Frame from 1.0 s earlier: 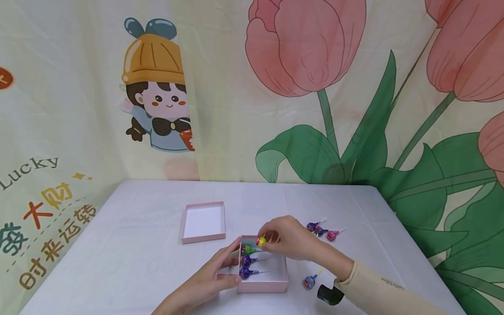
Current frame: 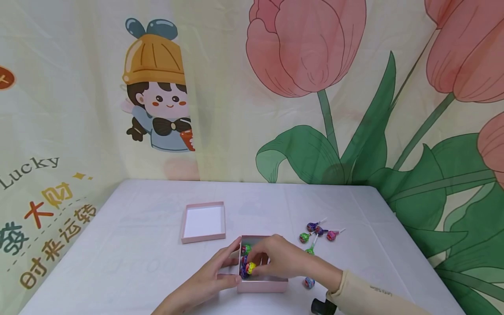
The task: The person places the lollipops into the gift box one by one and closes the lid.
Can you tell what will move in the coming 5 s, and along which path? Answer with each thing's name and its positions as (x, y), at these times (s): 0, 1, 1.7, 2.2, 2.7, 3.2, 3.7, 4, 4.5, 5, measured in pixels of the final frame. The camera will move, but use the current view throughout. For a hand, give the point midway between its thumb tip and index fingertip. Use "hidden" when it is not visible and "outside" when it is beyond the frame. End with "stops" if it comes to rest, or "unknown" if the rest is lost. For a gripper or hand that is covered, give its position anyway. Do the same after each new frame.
yellow lollipop: (250, 268) (247, 277) stops
right hand: (237, 266) (233, 275) (234, 272) (262, 233) (286, 215) (295, 219) (295, 223) stops

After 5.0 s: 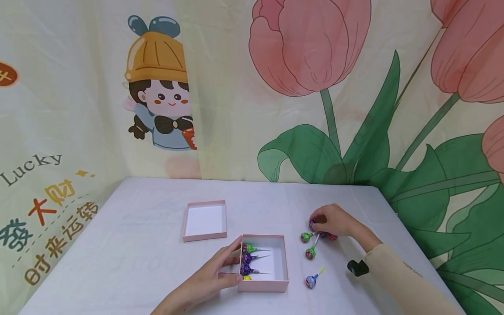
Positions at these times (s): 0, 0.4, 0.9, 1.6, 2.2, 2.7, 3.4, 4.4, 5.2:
purple lollipop: (313, 224) (305, 219) (291, 222) (272, 232) (263, 239) (259, 246) (258, 249) (257, 251) (257, 253)
right hand: (296, 223) (289, 220) (276, 223) (257, 231) (247, 239) (244, 245) (242, 247) stops

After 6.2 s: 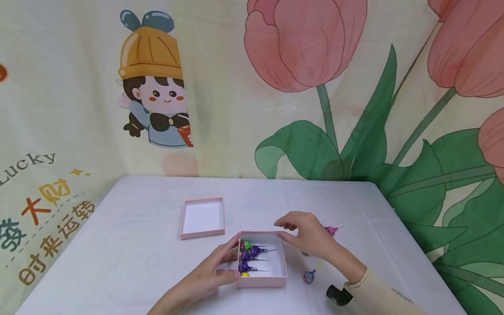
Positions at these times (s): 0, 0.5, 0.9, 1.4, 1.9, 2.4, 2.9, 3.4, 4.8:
green lollipop: (303, 233) (303, 233) (303, 233) (303, 233) (302, 230) (296, 225) (292, 227) (285, 235) (261, 241)
right hand: (263, 229) (287, 225) (290, 229) (288, 231) (286, 231) (279, 227) (277, 229) (269, 234) (246, 240)

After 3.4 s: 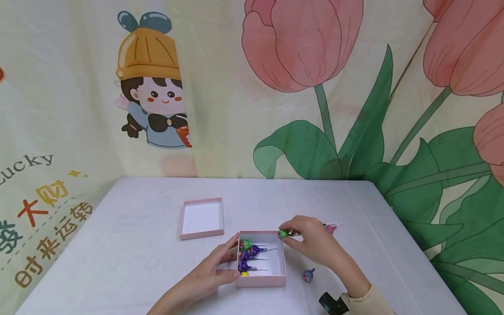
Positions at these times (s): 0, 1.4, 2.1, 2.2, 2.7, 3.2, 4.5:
green lollipop: (283, 234) (260, 240) (253, 253) (253, 253) (253, 257) (254, 259) (255, 263)
right hand: (268, 233) (245, 240) (239, 250) (239, 251) (238, 256) (239, 257) (250, 242)

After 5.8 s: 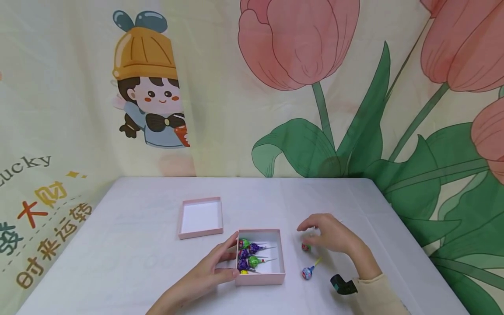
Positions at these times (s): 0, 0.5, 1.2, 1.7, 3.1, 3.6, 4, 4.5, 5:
green lollipop: (306, 246) (306, 244) (306, 245) (305, 245) (271, 242) (256, 251) (252, 256) (253, 264) (252, 267)
right hand: (287, 234) (291, 243) (292, 244) (290, 245) (257, 242) (245, 250) (239, 256) (240, 264) (240, 268)

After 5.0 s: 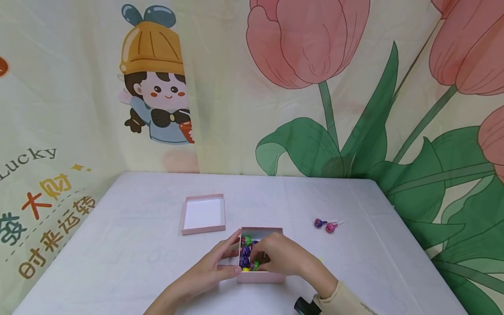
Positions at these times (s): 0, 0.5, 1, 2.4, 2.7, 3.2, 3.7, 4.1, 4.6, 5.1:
purple lollipop: (318, 223) (318, 223) (318, 223) (318, 223) (318, 223) (319, 223) (319, 222) (318, 222) (317, 223) (306, 215)
right hand: (242, 265) (242, 266) (244, 265) (289, 216) (298, 216) (303, 221) (303, 222) (303, 222) (301, 223) (291, 218)

